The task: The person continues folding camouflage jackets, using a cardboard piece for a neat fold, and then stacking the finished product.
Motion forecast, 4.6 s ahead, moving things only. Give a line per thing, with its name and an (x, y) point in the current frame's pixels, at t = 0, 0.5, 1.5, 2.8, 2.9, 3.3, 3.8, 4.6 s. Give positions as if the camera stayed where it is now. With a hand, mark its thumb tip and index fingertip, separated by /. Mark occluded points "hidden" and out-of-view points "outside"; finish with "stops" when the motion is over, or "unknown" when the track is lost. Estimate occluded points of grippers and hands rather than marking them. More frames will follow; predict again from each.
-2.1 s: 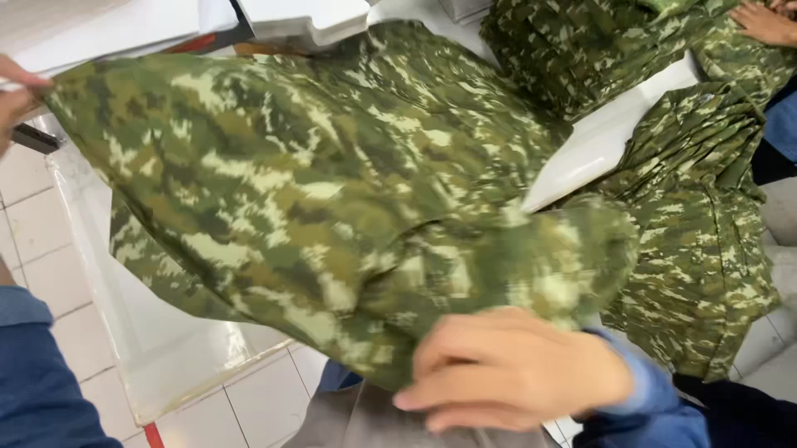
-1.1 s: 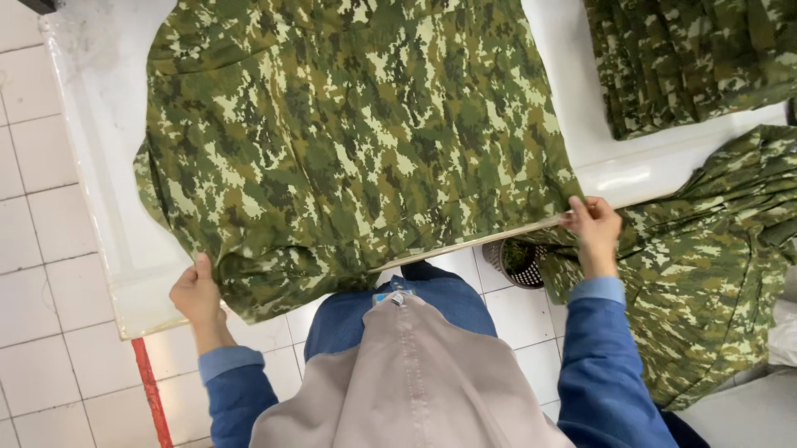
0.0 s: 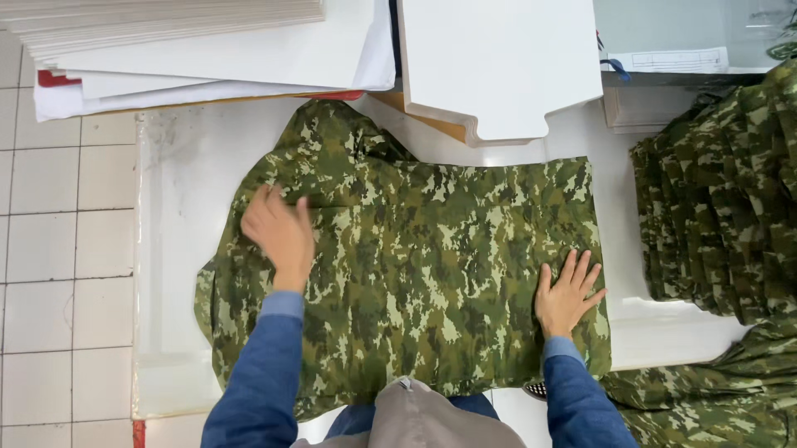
green camouflage jacket: (411, 274) (429, 247) (383, 287) (400, 308) (410, 295) (410, 288) (410, 282) (395, 260)
white cardboard folding insert: (501, 60) (501, 60) (495, 30) (354, 287) (356, 276) (324, 280) (312, 292) (298, 293)
left hand: (302, 201)/(275, 189) (326, 100)/(325, 83) (290, 297)/(244, 293) (210, 333)/(167, 321) (197, 329)/(178, 318) (182, 327)/(183, 316) (193, 334)/(180, 320) (235, 371)/(225, 373)
right hand: (547, 272)/(573, 255) (548, 259)/(575, 246) (495, 159)/(494, 124) (411, 328)/(423, 304) (414, 321)/(424, 300) (385, 313)/(396, 290) (371, 329)/(381, 302) (355, 335)/(359, 312)

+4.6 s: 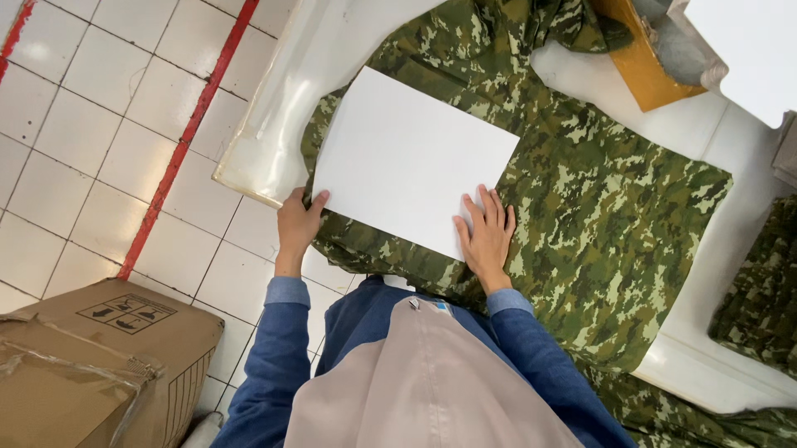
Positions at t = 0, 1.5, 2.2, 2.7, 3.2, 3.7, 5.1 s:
green camouflage jacket: (529, 174) (532, 196) (529, 195) (536, 193) (526, 184) (533, 190) (514, 190)
white cardboard folding insert: (413, 159) (419, 137) (420, 115) stops
left hand: (327, 196)/(309, 196) (420, 155)/(399, 166) (416, 191)/(419, 199) (365, 150)/(360, 141) (358, 146)/(348, 142) (373, 147)/(357, 139) (382, 142)/(367, 149)
right hand: (456, 222)/(466, 204) (460, 219)/(462, 210) (484, 210)/(489, 183) (494, 287)/(521, 271) (681, 301)/(692, 300) (560, 259)/(591, 250) outside

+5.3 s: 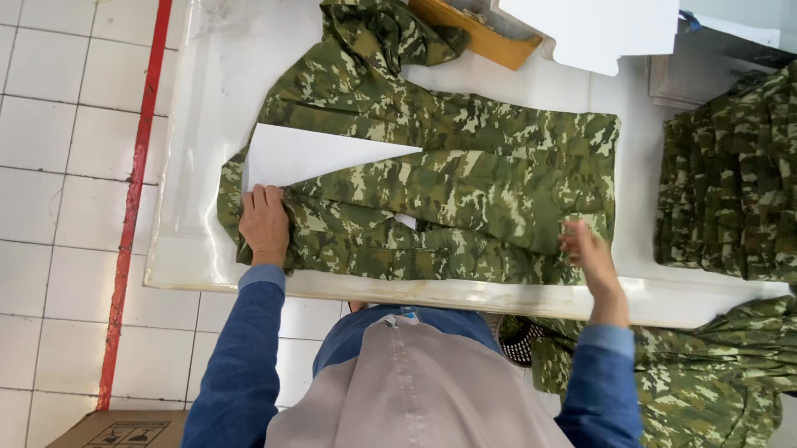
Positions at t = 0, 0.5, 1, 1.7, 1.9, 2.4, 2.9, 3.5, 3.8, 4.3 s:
green camouflage jacket: (423, 193) (432, 184) (429, 174) (440, 211) (433, 211) (418, 212) (422, 218) (424, 220) (424, 220) (419, 214)
left hand: (282, 194)/(274, 204) (281, 191)/(292, 192) (290, 203)/(296, 180) (278, 204)/(268, 184) (280, 189)/(294, 150) (271, 213)/(303, 183) (275, 208)/(302, 183) (274, 212)/(301, 184) (274, 217)/(294, 186) (298, 201)/(284, 199)
right hand: (582, 224)/(565, 229) (541, 254)/(544, 268) (386, 61)/(403, 58) (388, 292)/(380, 258) (388, 290)/(377, 263) (429, 201)/(436, 171) (574, 210)/(604, 213) (589, 243)/(618, 247) (526, 205)/(553, 196) (380, 223)/(387, 231)

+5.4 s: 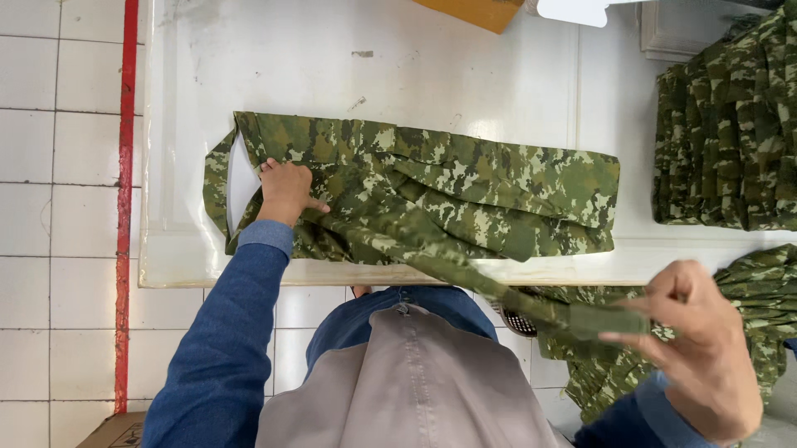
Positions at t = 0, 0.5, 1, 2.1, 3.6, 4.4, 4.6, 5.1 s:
green camouflage jacket: (417, 193) (421, 204) (430, 213) (386, 202) (391, 208) (351, 222) (361, 223) (418, 213)
left hand: (329, 220)/(295, 189) (317, 232)/(305, 187) (306, 216)/(289, 207) (304, 199)/(294, 199) (308, 210)/(299, 205) (293, 217)/(291, 215) (295, 216)/(292, 213) (311, 217)/(286, 192)
right hand: (615, 344)/(619, 313) (539, 178)/(545, 187) (327, 238)/(332, 214) outside outside (286, 201)/(281, 206) (287, 197)/(277, 205) (474, 154)/(469, 136)

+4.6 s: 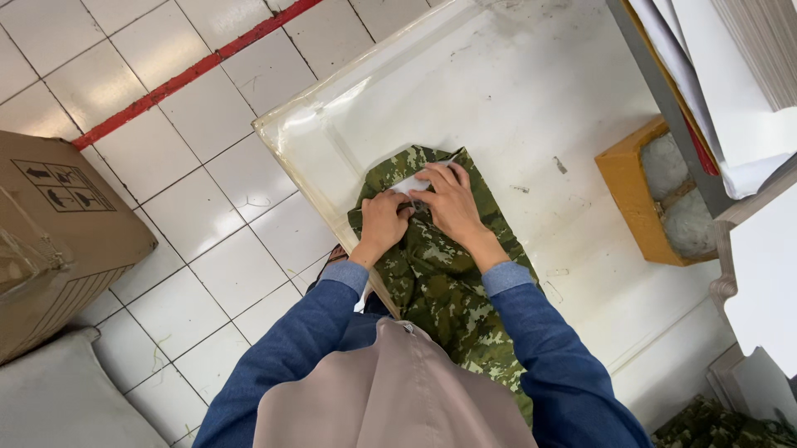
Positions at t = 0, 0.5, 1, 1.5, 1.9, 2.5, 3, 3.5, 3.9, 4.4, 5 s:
green camouflage jacket: (448, 274) (503, 322) (509, 330) (440, 238) (450, 219) (533, 257) (534, 315) (522, 310) (522, 306) (524, 303) (531, 306)
left hand: (411, 214)/(410, 209) (432, 237)/(442, 207) (491, 315)/(505, 288) (374, 271)/(380, 254) (401, 227)/(411, 215) (440, 285)/(430, 288) (484, 307)/(485, 266) (497, 273)/(481, 271) (531, 285)/(511, 257) (535, 253)/(539, 235) (555, 265)/(550, 249)
right hand: (427, 202)/(415, 198) (567, 321)/(580, 308) outside (416, 161)/(446, 153) (536, 300)/(542, 284) (523, 350)/(508, 362) (540, 389)/(533, 390) (558, 324)/(545, 345) (562, 325)/(556, 325) (594, 312)/(612, 319) (583, 333)/(595, 314)

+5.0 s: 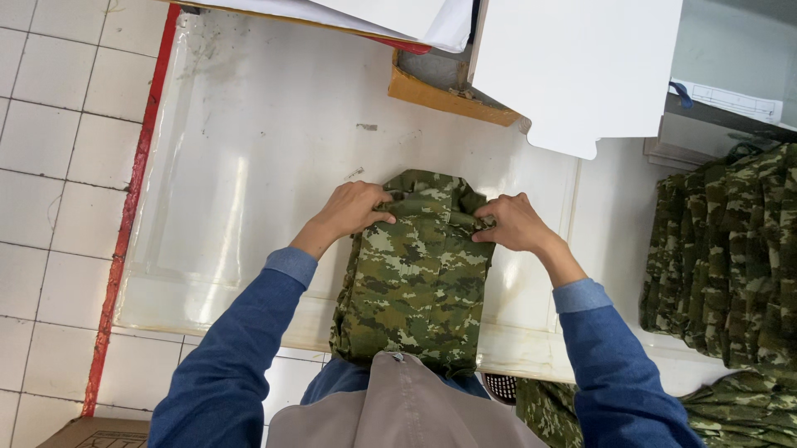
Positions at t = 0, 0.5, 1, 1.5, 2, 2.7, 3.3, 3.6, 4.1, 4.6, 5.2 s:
green camouflage jacket: (413, 268) (412, 278) (427, 259) (450, 278) (451, 275) (438, 269) (461, 264) stops
white cardboard folding insert: hidden hidden hidden (401, 234) (404, 230) (389, 226) (394, 223) (394, 220) (392, 222) (397, 216) (402, 211)
left hand: (394, 224)/(382, 214) (450, 205)/(421, 220) (386, 193)/(377, 191) (381, 280)/(369, 281) (387, 285)/(373, 279) (371, 272)/(364, 268) (370, 269)/(367, 264) stops
right hand: (473, 248)/(476, 221) (437, 245)/(445, 225) (473, 196)/(485, 195) (456, 145)/(462, 146) (472, 93)/(476, 81) (513, 120)/(508, 120) (382, 273)/(379, 269) (380, 263)/(376, 260) (375, 265)/(372, 261) (373, 258)/(369, 258) (365, 253)/(370, 257)

